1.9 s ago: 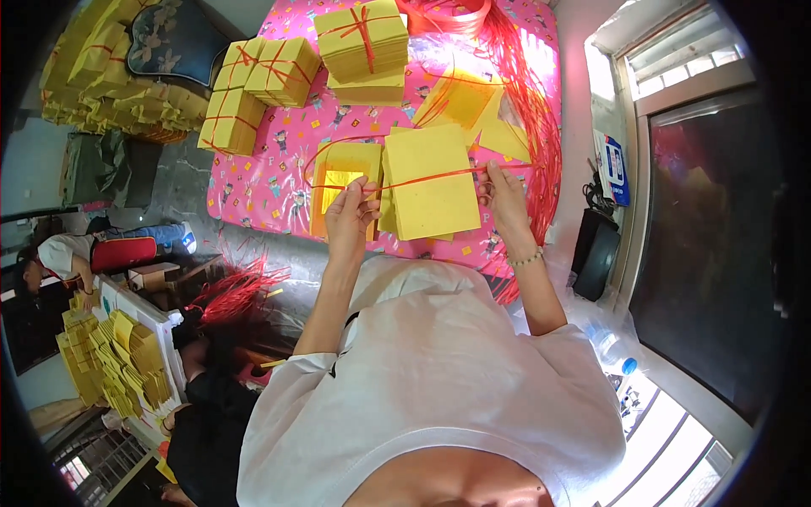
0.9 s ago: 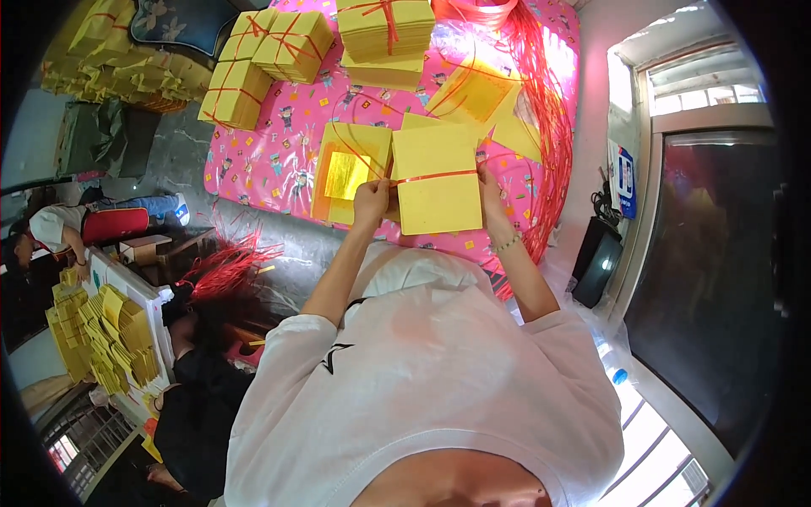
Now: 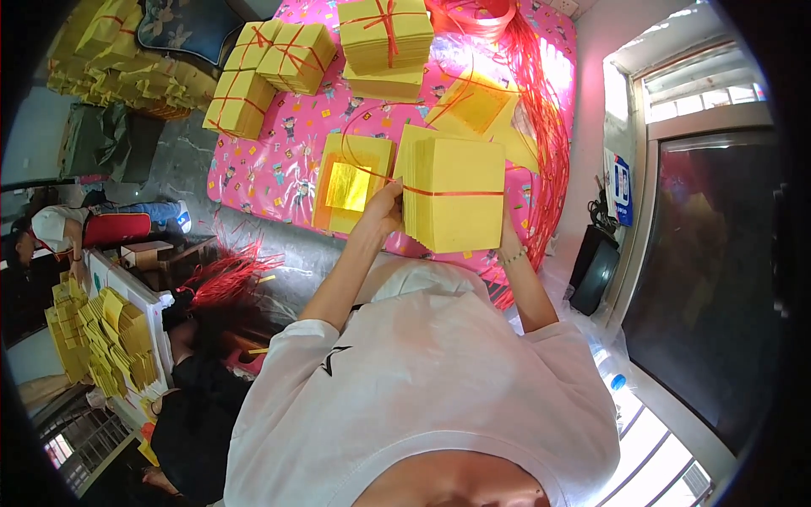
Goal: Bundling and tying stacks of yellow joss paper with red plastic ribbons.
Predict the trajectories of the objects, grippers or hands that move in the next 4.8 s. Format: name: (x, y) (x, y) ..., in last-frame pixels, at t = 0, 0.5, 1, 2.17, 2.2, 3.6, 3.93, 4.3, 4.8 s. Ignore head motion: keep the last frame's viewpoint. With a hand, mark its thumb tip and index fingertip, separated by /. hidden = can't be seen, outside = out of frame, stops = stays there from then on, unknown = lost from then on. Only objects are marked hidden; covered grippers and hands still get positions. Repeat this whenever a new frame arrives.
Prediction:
stack of yellow joss paper: (456, 194) (453, 173) (440, 187) stops
red plastic ribbon: (450, 194) (415, 183) (388, 222) (445, 178) (444, 177) (443, 190) (442, 194) (441, 193) (437, 190)
left hand: (403, 181)/(414, 179) (405, 136)/(418, 135) (424, 225)/(439, 216) (437, 185)/(441, 178) (438, 184)/(441, 178) (430, 193)/(434, 185) (430, 204)/(434, 199) (423, 203)/(425, 203) (418, 188)/(419, 190)
right hand: (490, 185)/(471, 180) (496, 127)/(483, 116) (458, 134)/(456, 138) (443, 224)/(463, 172) (440, 229)/(463, 168) (476, 189)/(481, 193) (482, 177)/(486, 188) (486, 174)/(487, 187) (499, 191)/(492, 204)

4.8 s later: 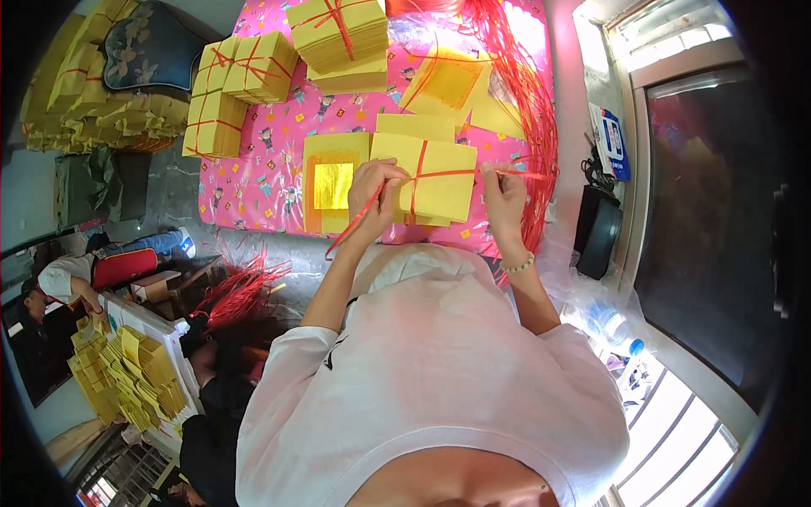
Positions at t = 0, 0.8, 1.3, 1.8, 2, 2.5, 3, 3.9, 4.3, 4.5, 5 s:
stack of yellow joss paper: (422, 176) (420, 177) (420, 175) (411, 176) (405, 169) (400, 166) stops
red plastic ribbon: (419, 175) (420, 177) (419, 175) (394, 200) (401, 165) (404, 175) (352, 162) stops
left hand: (399, 177)/(400, 179) (350, 162)/(359, 155) (368, 156)/(375, 162) (359, 157)/(367, 154) (347, 135)/(359, 129) (329, 161)/(342, 153) (337, 165)/(338, 150) (347, 173)/(346, 154) (343, 165)/(346, 154) (341, 161)/(349, 155) (340, 164)/(352, 156)
right hand: (484, 166)/(480, 180) (465, 176)/(458, 181) (464, 176)/(465, 182) (485, 151)/(483, 155) (483, 135)/(479, 132) (445, 159)/(441, 152) (366, 166)/(369, 160) (356, 163)/(358, 158) (357, 169)/(358, 158) (357, 173)/(359, 156) (362, 171)/(361, 164)

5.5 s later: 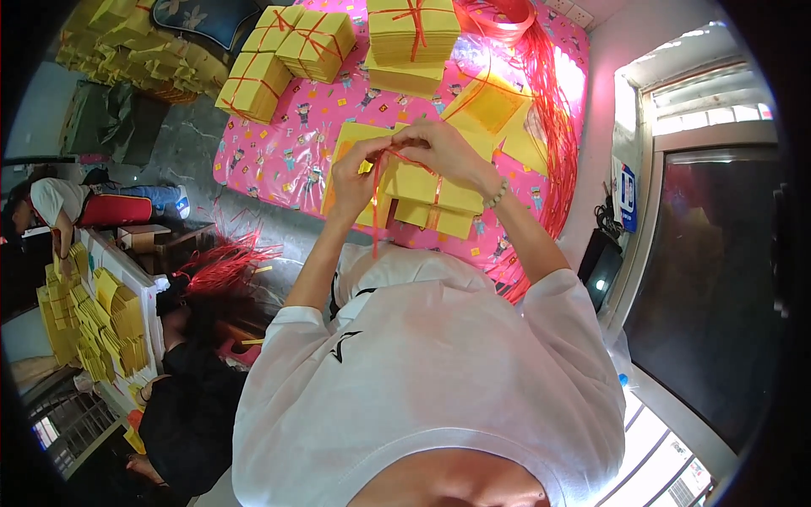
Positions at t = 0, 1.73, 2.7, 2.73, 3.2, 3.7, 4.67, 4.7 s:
red plastic ribbon: (398, 156) (408, 159) (414, 160) (414, 160) (414, 159) (417, 159) (424, 158) (425, 157)
right hand: (406, 148)/(401, 143) (436, 162)/(443, 161) (444, 164)/(449, 162) (443, 164)/(449, 162) (442, 164)/(446, 161) (445, 162)/(448, 159) (455, 165)/(464, 163) (455, 165)/(464, 163)

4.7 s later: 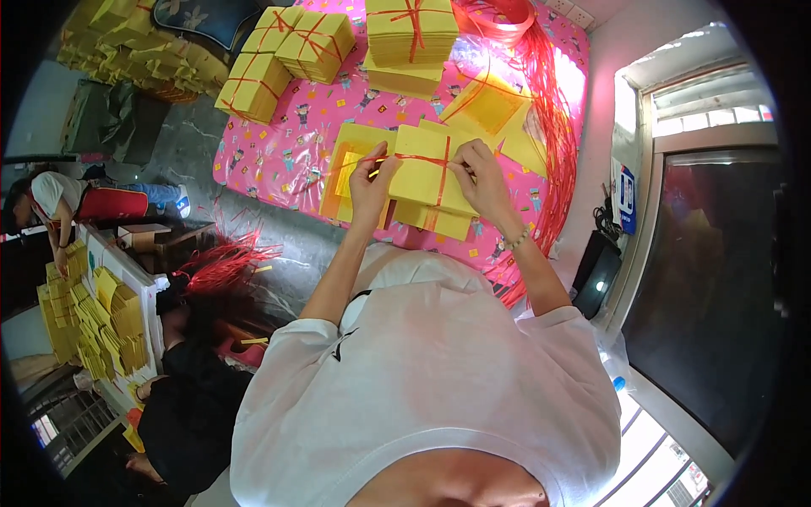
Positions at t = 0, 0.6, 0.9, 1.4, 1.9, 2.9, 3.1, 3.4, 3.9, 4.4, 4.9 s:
left hand: (387, 155)/(389, 148) (380, 146)/(389, 144) (394, 137)/(405, 141) (414, 138)/(420, 139) (418, 140)/(418, 141) (419, 155)/(422, 155) (412, 161)/(419, 160) (415, 153)/(423, 150) (416, 149)/(415, 142) (393, 161)/(389, 160) (378, 162)/(382, 152)
right hand: (453, 166)/(462, 164) (454, 163)/(463, 163) (456, 164)/(464, 163) (452, 165)/(459, 163) (429, 153)/(430, 145) (436, 165)/(435, 156) (431, 160)/(429, 152) (431, 158)/(431, 152) (431, 150)/(429, 144) (439, 155)/(445, 150) (467, 148)/(467, 143)

